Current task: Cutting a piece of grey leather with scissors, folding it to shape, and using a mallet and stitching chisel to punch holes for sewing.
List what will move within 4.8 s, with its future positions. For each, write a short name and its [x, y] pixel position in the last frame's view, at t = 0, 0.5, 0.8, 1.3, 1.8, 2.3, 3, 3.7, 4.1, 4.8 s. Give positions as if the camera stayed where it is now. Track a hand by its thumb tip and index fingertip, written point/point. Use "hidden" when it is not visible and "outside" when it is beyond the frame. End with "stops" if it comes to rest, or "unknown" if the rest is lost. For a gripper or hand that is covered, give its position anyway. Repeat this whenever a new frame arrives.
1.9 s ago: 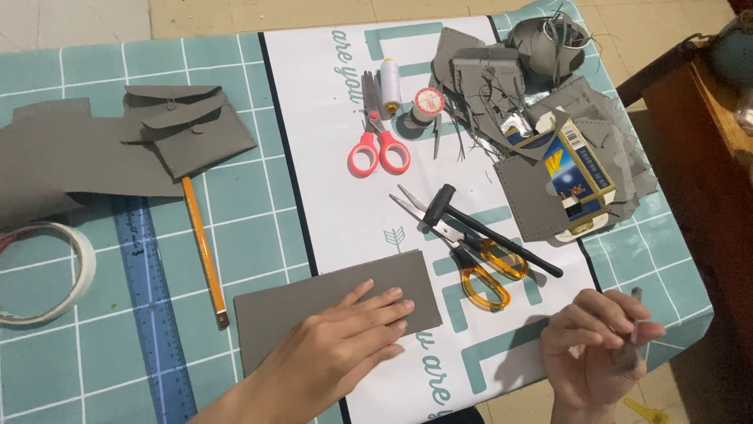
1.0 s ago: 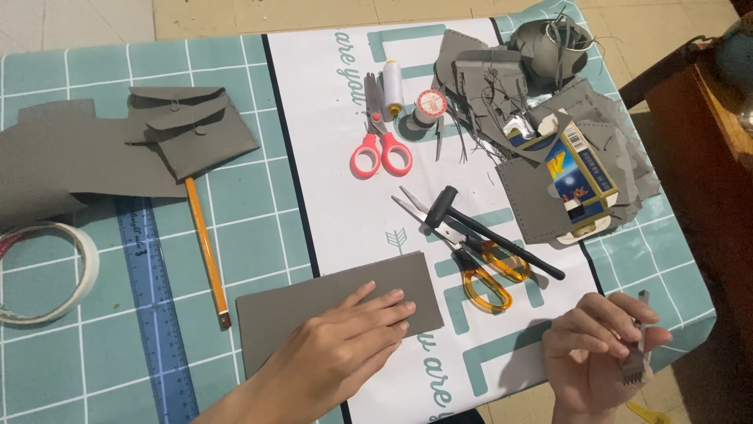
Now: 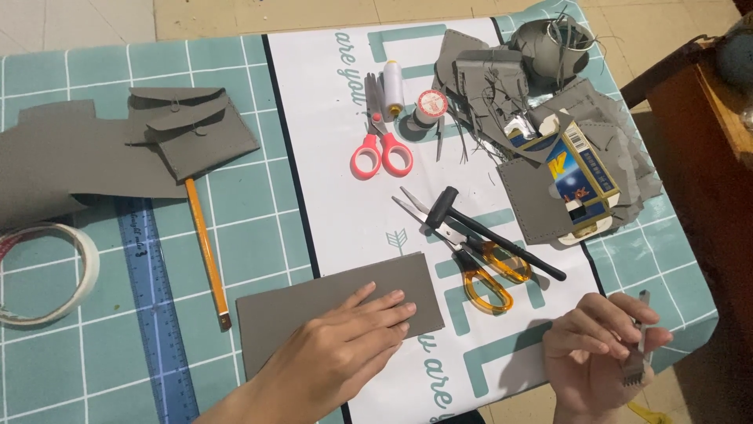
metal stitching chisel: [638, 340] [638, 341] [638, 341] [639, 340] [639, 340] [602, 327] [476, 314] [471, 315] [468, 322] [456, 331]
right hand: [670, 335]/[651, 319] [667, 335]/[650, 321] [668, 336]/[650, 320] [668, 334]/[651, 320] [670, 333]/[650, 319] [626, 327]/[611, 306] [473, 319]/[480, 313] [467, 318]/[473, 311] [461, 320]/[474, 320] [446, 332]/[453, 329]

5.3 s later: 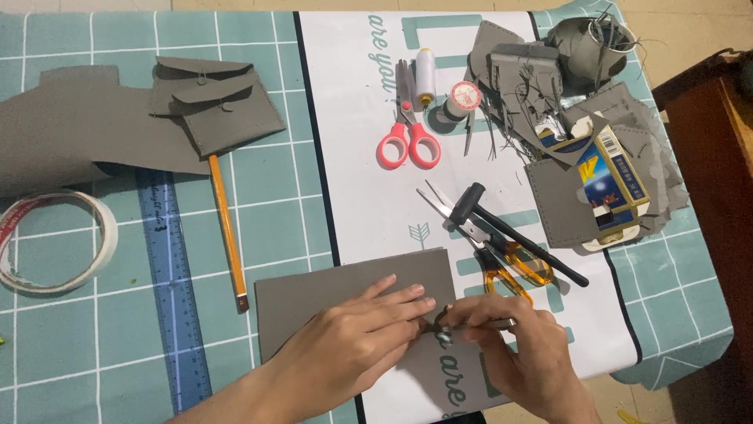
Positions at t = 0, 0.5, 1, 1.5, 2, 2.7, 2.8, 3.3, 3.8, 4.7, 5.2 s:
metal stitching chisel: [473, 326] [476, 325] [469, 330] [466, 333] [464, 340] [467, 327] [464, 329] [460, 344] [463, 363] [471, 347] [595, 328]
right hand: [473, 320]/[480, 322] [480, 320]/[485, 326] [468, 327]/[469, 326] [464, 328]/[467, 327] [451, 333]/[456, 329] [473, 322]/[469, 318] [466, 323]/[462, 318] [459, 320]/[453, 325] [463, 329]/[452, 336] [466, 325]/[449, 325] [596, 319]/[586, 311]

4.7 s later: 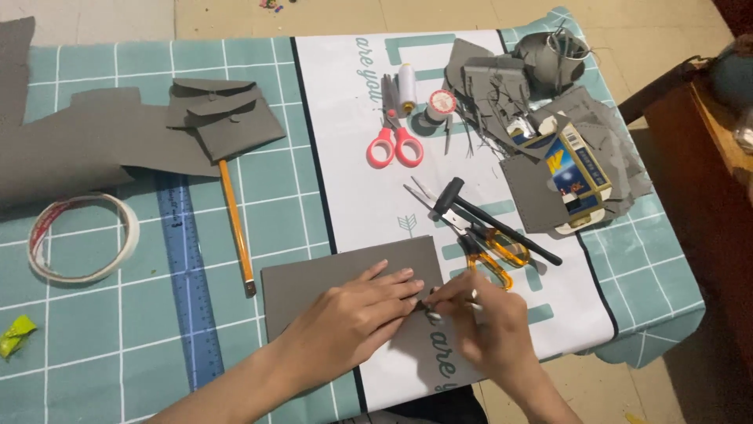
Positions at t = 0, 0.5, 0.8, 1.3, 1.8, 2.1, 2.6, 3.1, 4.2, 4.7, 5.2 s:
metal stitching chisel: [449, 300] [540, 260] [636, 258] [614, 255] [536, 220] [456, 186] [320, 151] [262, 104] [262, 104] [262, 104] [286, 103]
small black mallet: [495, 224] [495, 224] [495, 224] [495, 224] [495, 224] [495, 224] [495, 224] [495, 224] [499, 199] [340, 119] [340, 119]
left hand: [402, 321]/[418, 302] [406, 318]/[422, 293] [405, 318]/[421, 288] [404, 315]/[418, 295] [402, 316]/[416, 304] [375, 320]/[418, 302] [380, 321]/[420, 300] [385, 321]/[420, 306] [383, 316]/[418, 306] [384, 309]/[415, 305] [385, 318]/[415, 309]
right hand: [453, 300]/[437, 299] [559, 278]/[551, 272] [666, 262]/[665, 263] [644, 261]/[639, 267] [542, 224]/[531, 206] [472, 196]/[463, 192] [352, 146]/[359, 144] [343, 145]/[338, 107] [510, 216]/[513, 221] [334, 111]/[352, 90] [309, 150]/[306, 121]

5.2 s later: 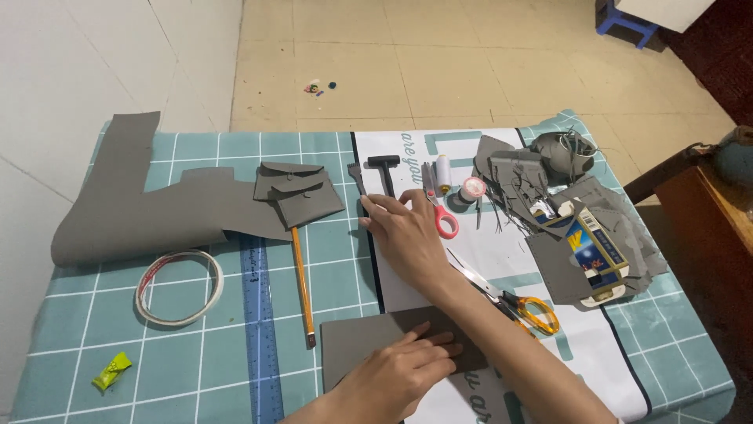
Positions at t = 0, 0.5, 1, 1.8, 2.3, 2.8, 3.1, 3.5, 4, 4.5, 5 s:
grey rectangular leather piece: [400, 342] [400, 342] [400, 342] [400, 342] [400, 342] [400, 342] [401, 349] [404, 345] [410, 340] [405, 339] [400, 288]
left hand: [425, 375]/[454, 368] [423, 377]/[457, 368] [429, 383]/[457, 368] [427, 382]/[455, 360] [420, 373]/[455, 364] [425, 382]/[457, 365] [446, 373]/[472, 341] [385, 368]/[372, 288] [356, 360]/[383, 338] [363, 359]/[378, 340] [361, 313]/[357, 295]
right hand: [364, 220]/[363, 197] [362, 227]/[357, 193] [491, 310]/[487, 290] [473, 327]/[470, 299] [466, 313]/[464, 303] [469, 325]/[464, 315] [464, 326]/[454, 319] [473, 325]/[469, 325] [482, 335]/[477, 330] [478, 330]/[478, 321] [461, 269]/[458, 255]

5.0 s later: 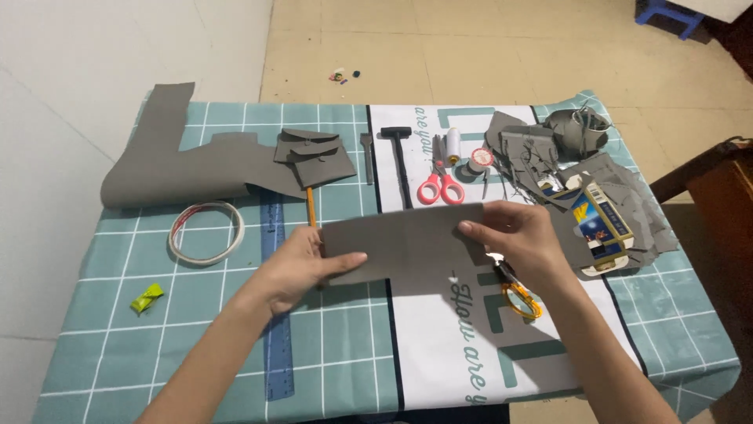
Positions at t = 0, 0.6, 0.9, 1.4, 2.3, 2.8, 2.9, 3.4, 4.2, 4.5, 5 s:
grey rectangular leather piece: [405, 244] [382, 236] [383, 304] [369, 296] [377, 299] [376, 300] [379, 303] [381, 304] [383, 243] [417, 244] [409, 235]
left hand: [366, 259]/[364, 247] [346, 256]/[348, 249] [350, 277]/[397, 263] [364, 232]/[358, 267] [367, 244]/[363, 273] [367, 241]/[354, 274] [370, 244]/[366, 275] [394, 251]/[399, 258] [343, 222]/[344, 249] [363, 246]/[315, 275] [351, 236]/[359, 242]
right hand: [463, 228]/[462, 217] [460, 238]/[454, 224] [457, 279]/[444, 262] [407, 260]/[397, 252] [419, 254]/[411, 255] [418, 252]/[412, 249] [421, 246]/[414, 243] [416, 245]/[413, 242] [430, 249]/[430, 245] [460, 226]/[464, 204] [482, 205]/[469, 198]

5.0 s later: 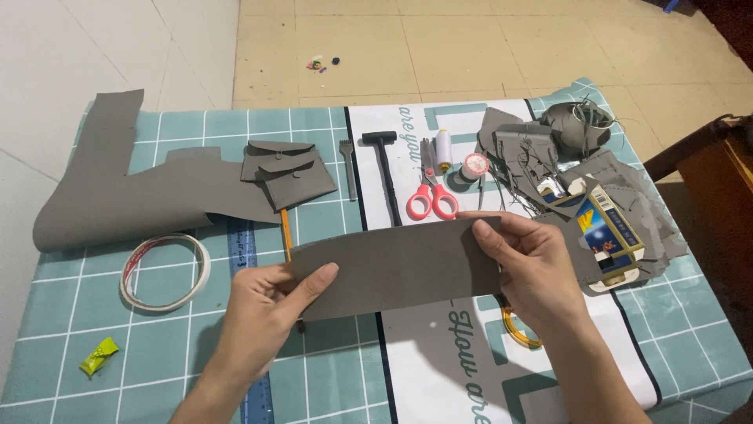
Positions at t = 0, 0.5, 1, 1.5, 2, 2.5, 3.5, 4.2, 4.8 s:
grey rectangular leather piece: [398, 269] [392, 278] [401, 283] [399, 286] [398, 300] [389, 318] [389, 297] [371, 237] [365, 245]
left hand: [330, 274]/[341, 277] [331, 275]/[291, 307] [331, 277]/[322, 299] [326, 282]/[335, 284] [286, 318]/[329, 300] outside/[315, 335] [284, 365]/[349, 362] [288, 256]/[243, 293] [278, 272]/[215, 326]
right hand: [479, 228]/[463, 217] [471, 248]/[467, 234] [480, 252]/[477, 232] [486, 257]/[483, 235] [525, 275]/[516, 271] [650, 333]/[540, 315] [525, 254]/[487, 240] [484, 243]/[490, 199] [473, 249]/[466, 220]

